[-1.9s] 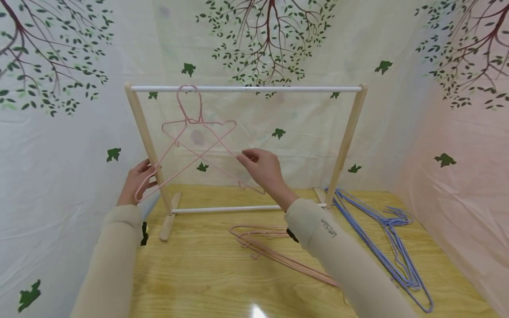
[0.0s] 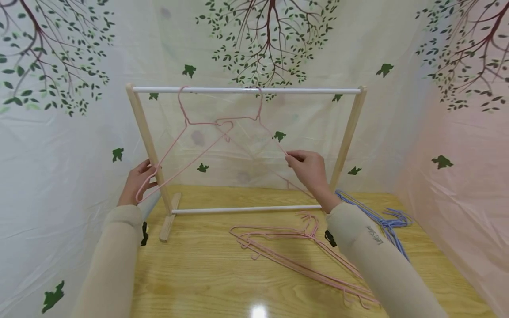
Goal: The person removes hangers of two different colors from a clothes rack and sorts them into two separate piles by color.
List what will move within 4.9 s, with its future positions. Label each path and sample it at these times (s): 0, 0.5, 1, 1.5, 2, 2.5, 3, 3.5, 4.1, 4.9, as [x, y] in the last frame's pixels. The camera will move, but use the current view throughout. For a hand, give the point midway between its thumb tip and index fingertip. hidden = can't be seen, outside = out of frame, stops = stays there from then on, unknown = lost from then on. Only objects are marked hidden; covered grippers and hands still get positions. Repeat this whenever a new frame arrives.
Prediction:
pink wire hanger: [263, 147] [287, 147] [297, 145] [305, 177] [315, 215] [308, 251] [307, 257] stops
right hand: [286, 155] [314, 158] [332, 165] [342, 195] [350, 228] [344, 258] [346, 259] [346, 251] [322, 229] [245, 174]

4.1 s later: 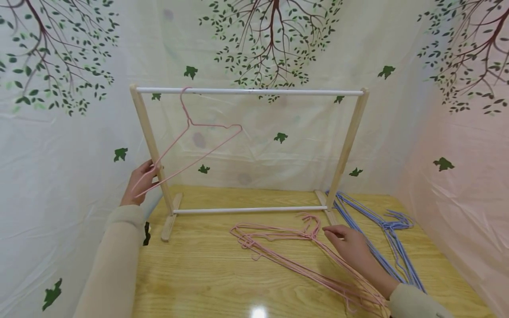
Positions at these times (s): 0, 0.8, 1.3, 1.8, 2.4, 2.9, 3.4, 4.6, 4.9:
pink wire hanger: [189, 147] [189, 147] [189, 147] [189, 147] [189, 147] [189, 147] [189, 147] [204, 145] [231, 149]
right hand: [324, 230] [248, 175] [215, 158] [212, 157] [210, 155] [201, 149] [184, 143] [194, 135] [223, 145]

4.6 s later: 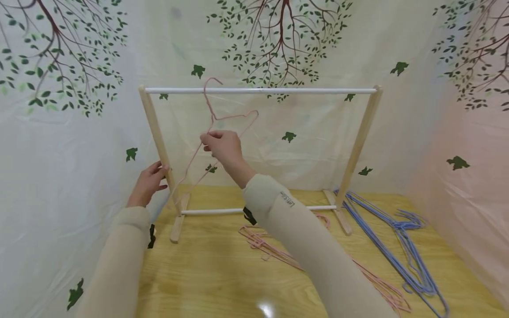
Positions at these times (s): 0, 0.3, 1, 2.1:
pink wire hanger: [213, 146] [241, 150] [315, 203] [324, 260]
right hand: [204, 136] [233, 146] [312, 193] [337, 243]

